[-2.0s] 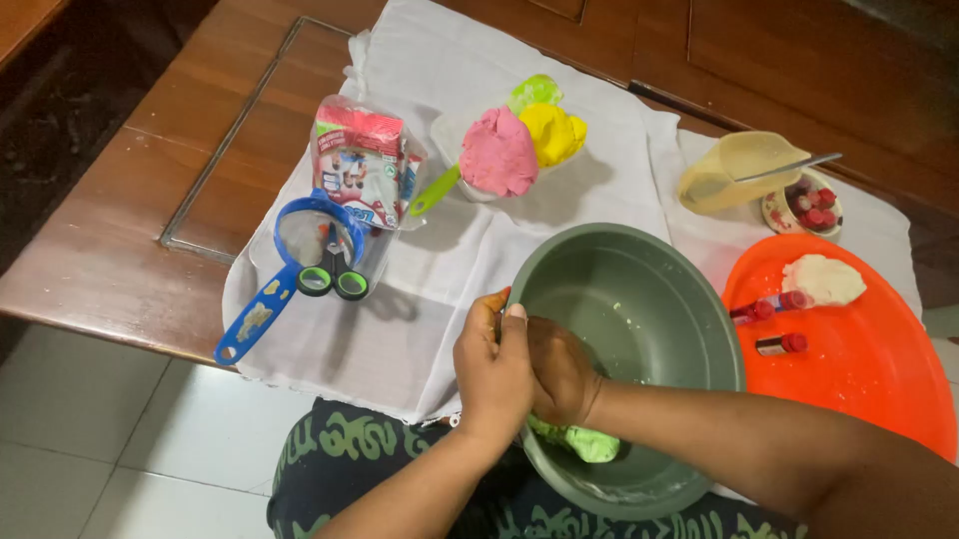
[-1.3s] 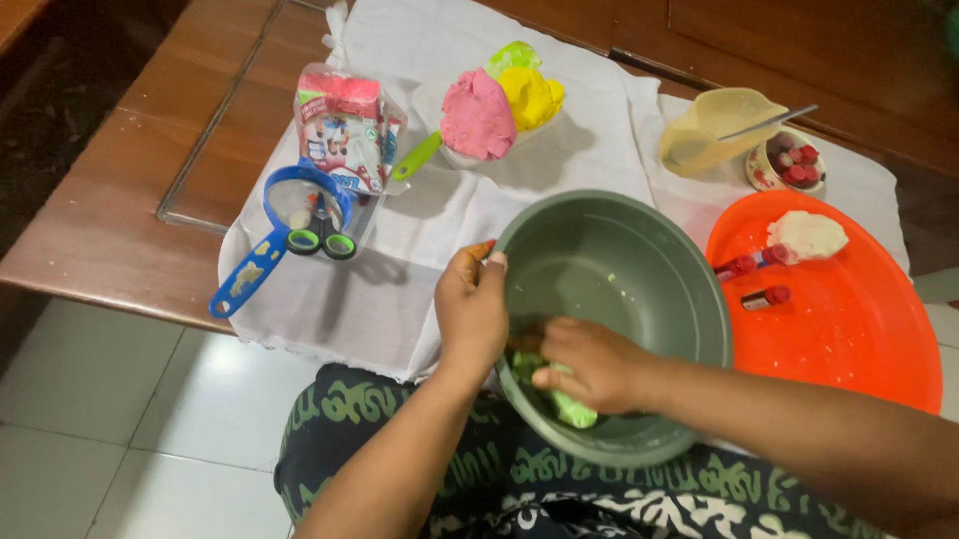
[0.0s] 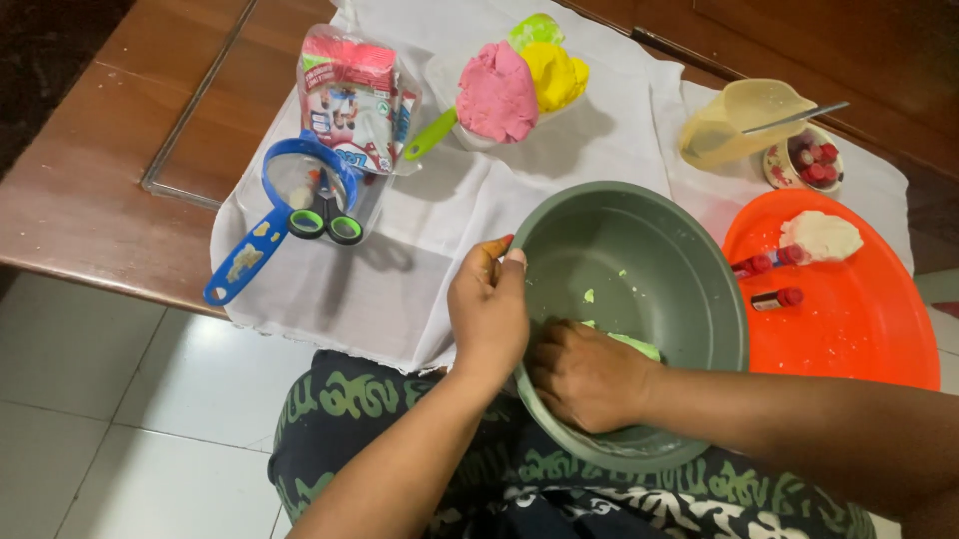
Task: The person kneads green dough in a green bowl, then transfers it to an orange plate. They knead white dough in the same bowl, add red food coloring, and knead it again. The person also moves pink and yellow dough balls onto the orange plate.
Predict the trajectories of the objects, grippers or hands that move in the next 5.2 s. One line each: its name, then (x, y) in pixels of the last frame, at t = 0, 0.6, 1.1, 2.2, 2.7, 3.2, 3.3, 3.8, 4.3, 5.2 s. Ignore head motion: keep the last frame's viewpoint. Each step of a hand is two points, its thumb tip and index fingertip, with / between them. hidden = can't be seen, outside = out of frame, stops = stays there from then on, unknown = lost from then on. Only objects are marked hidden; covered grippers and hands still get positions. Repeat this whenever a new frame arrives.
green plastic bowl: (629, 323) (628, 322) (608, 313) (624, 312) (610, 306) (636, 311) (639, 316) (628, 314) stops
green dough lump: (626, 349) (576, 360) (581, 332) (581, 332) (581, 332) (571, 339) (574, 352) (582, 395) (569, 355) (572, 375)
left hand: (514, 257)/(516, 245) (510, 246)/(512, 232) (504, 239)/(499, 222) (518, 314)/(522, 286) (502, 243)/(501, 241) (514, 245)/(516, 260) (518, 248)/(522, 262) (514, 257)/(515, 278) (509, 256)/(509, 279) (511, 250)/(514, 271)
right hand: (534, 394)/(545, 386) (550, 307)/(543, 296) (688, 276)/(695, 305) (663, 300)/(664, 289) (659, 317)/(650, 303) (567, 317)/(586, 294) (551, 325)/(576, 286) (525, 309)/(515, 293) (557, 238)/(538, 291) (507, 339)/(530, 332)

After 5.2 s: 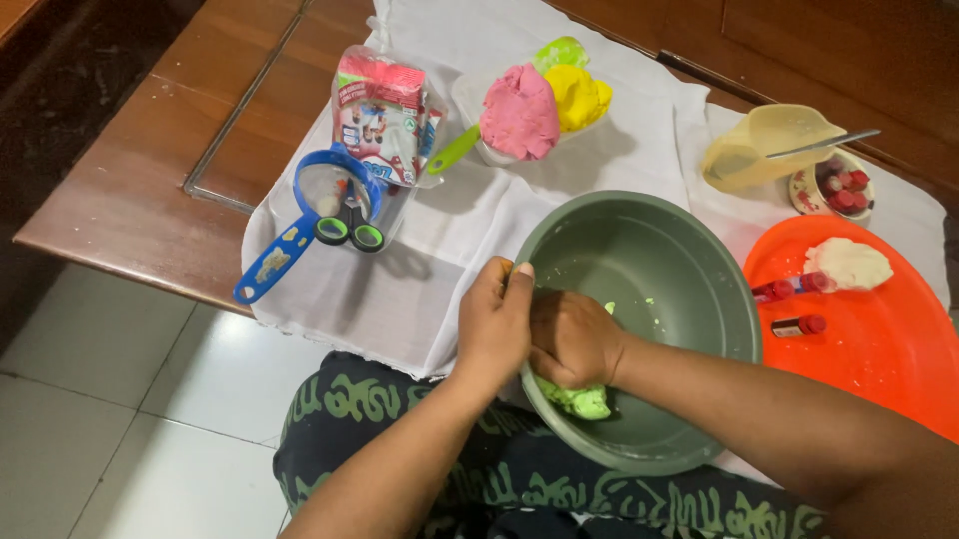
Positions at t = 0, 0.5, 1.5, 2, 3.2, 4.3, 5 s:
green plastic bowl: (638, 332) (638, 335) (631, 321) (637, 327) (650, 360) (642, 330) (632, 327)
green dough lump: (575, 394) (593, 405) (574, 355) (580, 403) (572, 409) (589, 395) (599, 368)
right hand: (514, 354)/(537, 349) (584, 385)/(568, 371) (551, 316)/(554, 287) (535, 294)/(532, 305) (520, 359)/(556, 358) (517, 338)/(564, 353) (683, 329)/(676, 312)

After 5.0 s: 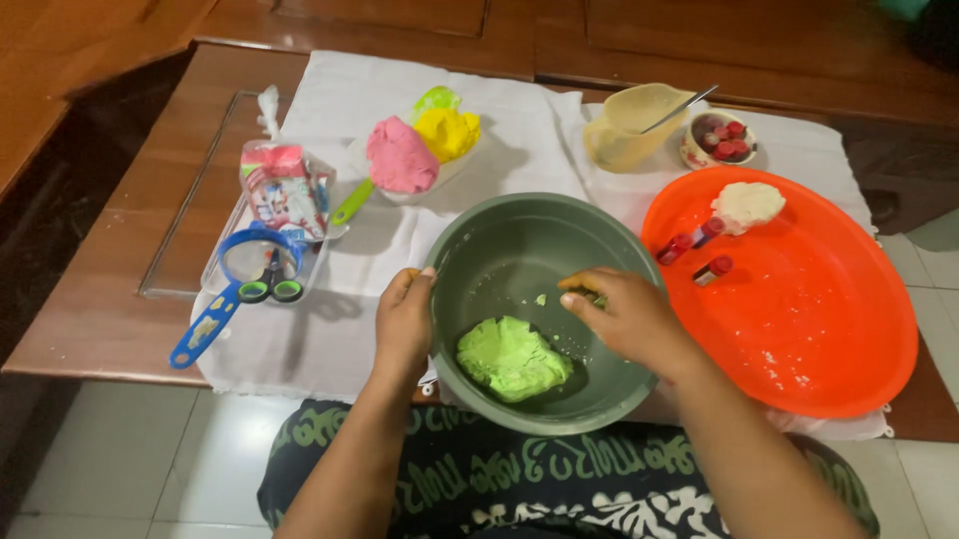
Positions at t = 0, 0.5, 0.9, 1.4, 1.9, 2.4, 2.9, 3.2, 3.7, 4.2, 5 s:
green plastic bowl: (544, 313) (544, 310) (547, 309) (545, 308) (552, 312) (552, 312) (539, 310) (534, 312) (516, 307) (518, 306) (505, 295)
green dough lump: (511, 358) (511, 358) (511, 358) (511, 358) (511, 358) (511, 358) (509, 359) (532, 365) (510, 386) (512, 366) (492, 369)
left hand: (425, 278)/(435, 291) (429, 269)/(434, 287) (431, 271)/(436, 288) (432, 272)/(433, 283) (575, 353)/(545, 209) (507, 294)/(511, 269) (445, 271)/(425, 228) (440, 271)/(440, 244) (436, 277)/(438, 251) (435, 279)/(432, 250) (427, 276)/(423, 248)
right hand: (566, 300)/(563, 288) (560, 323)/(558, 307) (560, 325)/(560, 309) (558, 320)/(556, 306) (526, 284)/(522, 265) (523, 291)/(528, 276) (479, 355)/(488, 316) (507, 348)/(511, 311) (478, 377)/(474, 367) (482, 299)/(488, 310) (445, 335)/(472, 337)

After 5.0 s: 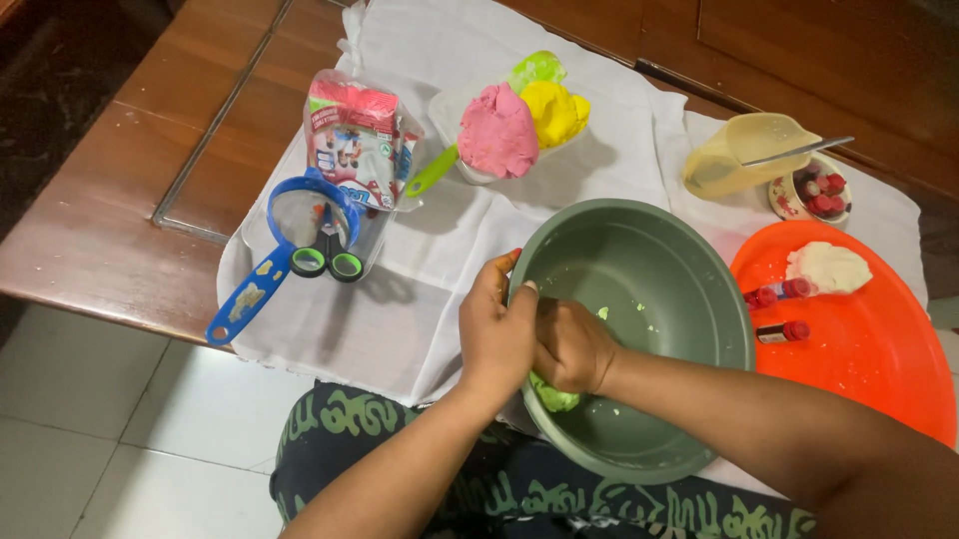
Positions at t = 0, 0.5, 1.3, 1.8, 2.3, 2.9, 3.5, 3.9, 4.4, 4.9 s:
green dough lump: (554, 391) (583, 379) (569, 372) (602, 349) (560, 391) (600, 441) (594, 389) (583, 389) stops
right hand: (515, 346)/(538, 351) (576, 319)/(563, 314) (551, 288)/(545, 305) (542, 395)/(544, 388) (526, 322)/(545, 333) (533, 364)/(525, 359) (571, 314)/(585, 313) (535, 393)/(557, 386) (515, 324)/(529, 330) (557, 332)/(539, 328)

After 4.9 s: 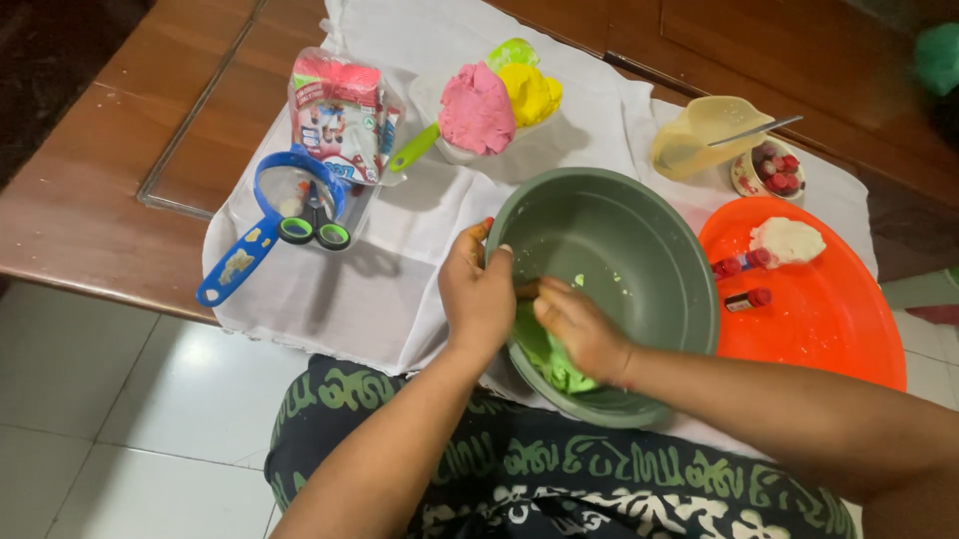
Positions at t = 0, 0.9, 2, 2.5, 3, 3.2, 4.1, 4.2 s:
green plastic bowl: (602, 298) (610, 324) (644, 288) (615, 278) (629, 286) (640, 292) (609, 291) (608, 289)
green dough lump: (554, 353) (587, 369) (616, 318) (581, 307) (615, 212) (581, 243) (520, 344) (531, 363)
left hand: (501, 251)/(493, 222) (518, 255)/(512, 231) (516, 276)/(530, 259) (494, 271)/(505, 261) (506, 288)/(510, 285) (522, 303)/(523, 304) (490, 293)/(497, 290) (489, 291)/(494, 288)
right hand: (535, 302)/(519, 301) (588, 315)/(584, 289) (637, 306)/(637, 278) (576, 330)/(580, 280) (643, 178)/(644, 176) (567, 235)/(573, 204) (514, 329)/(520, 325) (502, 320)/(514, 321)

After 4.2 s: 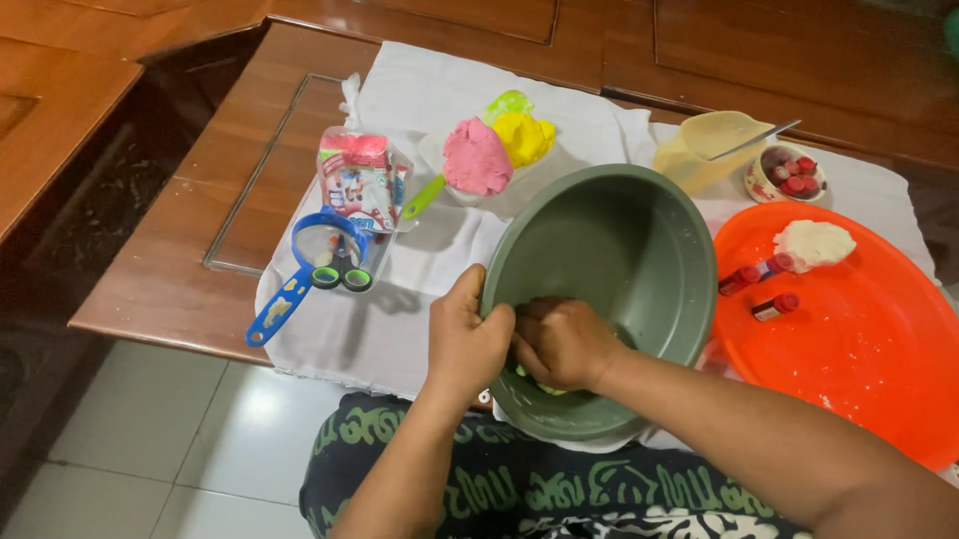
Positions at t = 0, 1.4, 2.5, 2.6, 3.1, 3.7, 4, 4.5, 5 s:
green plastic bowl: (599, 302) (602, 310) (603, 307) (600, 312) (597, 323) (603, 324) (599, 316) (585, 312) (588, 323)
green dough lump: (542, 382) (530, 360) (558, 376) (542, 361) (545, 359) (549, 356) (561, 398) (553, 397) (537, 351)
left hand: (489, 315)/(493, 311) (492, 307)/(492, 242) (514, 324)/(495, 275) (503, 317)/(488, 276) (503, 296)/(490, 267) (500, 291)/(492, 256) (503, 291)/(491, 254) (496, 290)/(486, 258) (496, 298)/(493, 252)
right hand: (509, 342)/(523, 343) (529, 315)/(523, 332) (515, 317)/(537, 327) (521, 303)/(535, 323) (528, 345)/(504, 340) (535, 284)/(531, 304) (522, 374)/(537, 381) (495, 361)/(527, 364) (517, 289)/(532, 297)

